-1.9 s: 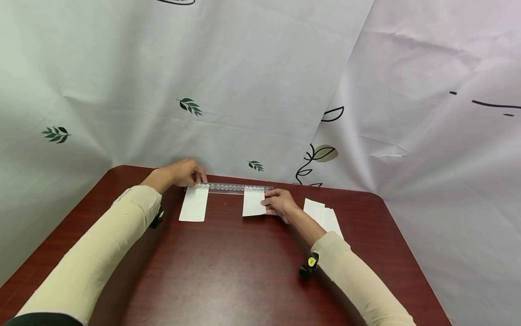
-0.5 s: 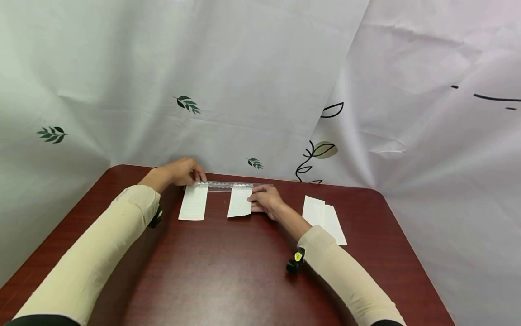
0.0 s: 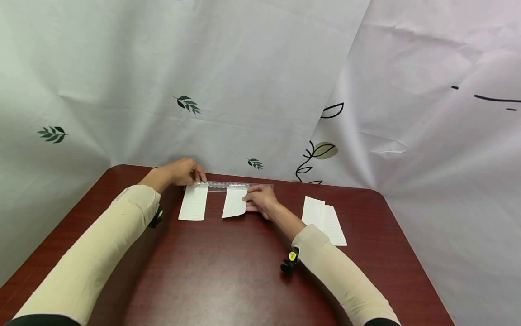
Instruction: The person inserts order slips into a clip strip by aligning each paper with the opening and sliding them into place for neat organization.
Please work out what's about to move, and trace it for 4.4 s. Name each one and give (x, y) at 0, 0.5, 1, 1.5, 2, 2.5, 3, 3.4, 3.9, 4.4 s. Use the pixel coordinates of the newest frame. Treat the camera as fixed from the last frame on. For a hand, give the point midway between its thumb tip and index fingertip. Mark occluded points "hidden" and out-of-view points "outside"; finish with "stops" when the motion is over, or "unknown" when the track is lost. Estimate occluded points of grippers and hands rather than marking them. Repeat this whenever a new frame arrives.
white paper order slip: (234, 203) (229, 203) (224, 202) (221, 202) (221, 202) (222, 201) (218, 199) (219, 200) stops
right hand: (240, 195) (235, 195) (229, 195) (226, 195) (226, 197) (225, 197) (222, 196) (221, 199) (220, 199) (230, 200)

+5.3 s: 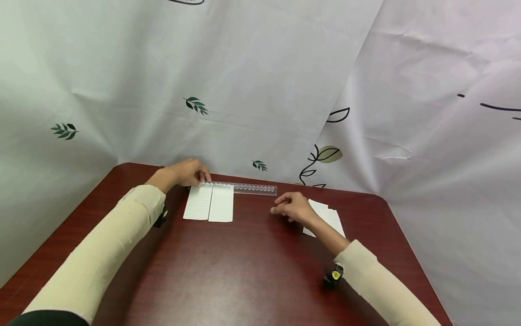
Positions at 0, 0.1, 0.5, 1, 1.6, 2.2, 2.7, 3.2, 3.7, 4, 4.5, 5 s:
white paper order slip: (315, 218) (315, 218) (315, 218) (315, 219) (316, 220) (316, 218) (315, 214) (309, 206) (296, 205) (291, 205) (286, 205) (280, 204)
right hand: (270, 209) (275, 209) (296, 210) (314, 211) (318, 214) (318, 214) (319, 200) (312, 198) (299, 198) (292, 198) (288, 198) (282, 197)

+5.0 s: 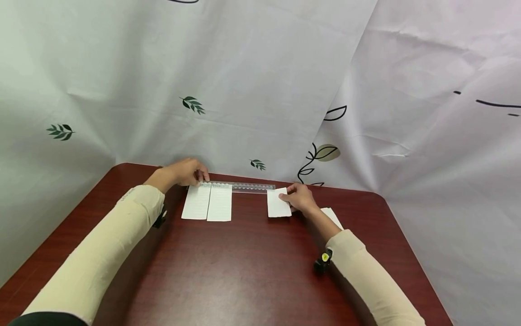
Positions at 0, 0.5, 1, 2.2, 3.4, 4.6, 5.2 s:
white paper order slip: (278, 203) (273, 204) (272, 207) (269, 206) (264, 206) (256, 205) (251, 204)
right hand: (280, 196) (274, 195) (271, 191) (259, 202) (250, 207) (243, 207) (237, 207)

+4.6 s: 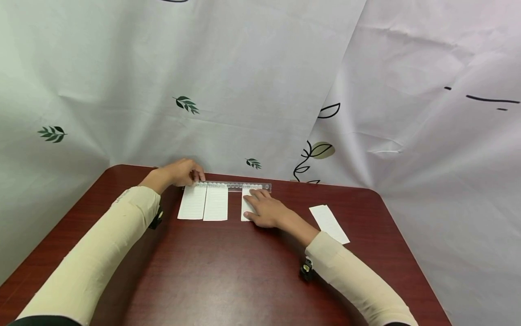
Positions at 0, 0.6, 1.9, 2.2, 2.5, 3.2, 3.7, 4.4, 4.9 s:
white paper order slip: (252, 204) (247, 203) (238, 203) stops
right hand: (239, 206) (233, 206) (226, 206) (227, 207) (232, 205) (260, 207) (283, 208) (310, 209) (316, 216)

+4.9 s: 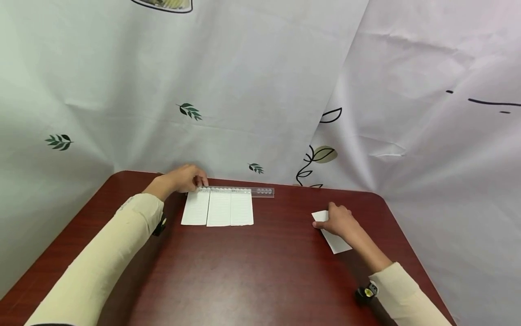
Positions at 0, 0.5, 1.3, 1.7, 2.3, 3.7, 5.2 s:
white paper order slip: (332, 231) (333, 231) (333, 231) (333, 229) (333, 227) (323, 209) (298, 207)
right hand: (319, 220) (327, 233) (330, 229) (330, 232) (329, 227) (324, 203) (297, 200)

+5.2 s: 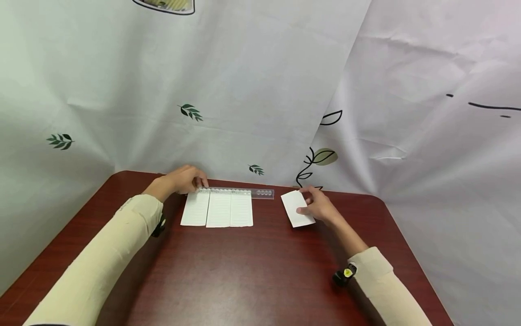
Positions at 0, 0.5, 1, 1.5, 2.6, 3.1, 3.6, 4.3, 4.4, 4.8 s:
white paper order slip: (298, 208) (292, 208) (289, 208) (282, 211) (277, 212) (278, 212) (277, 211) (273, 210) stops
right hand: (297, 202) (291, 202) (287, 203) (279, 204) (276, 203) (270, 215) (267, 216) (264, 215) stops

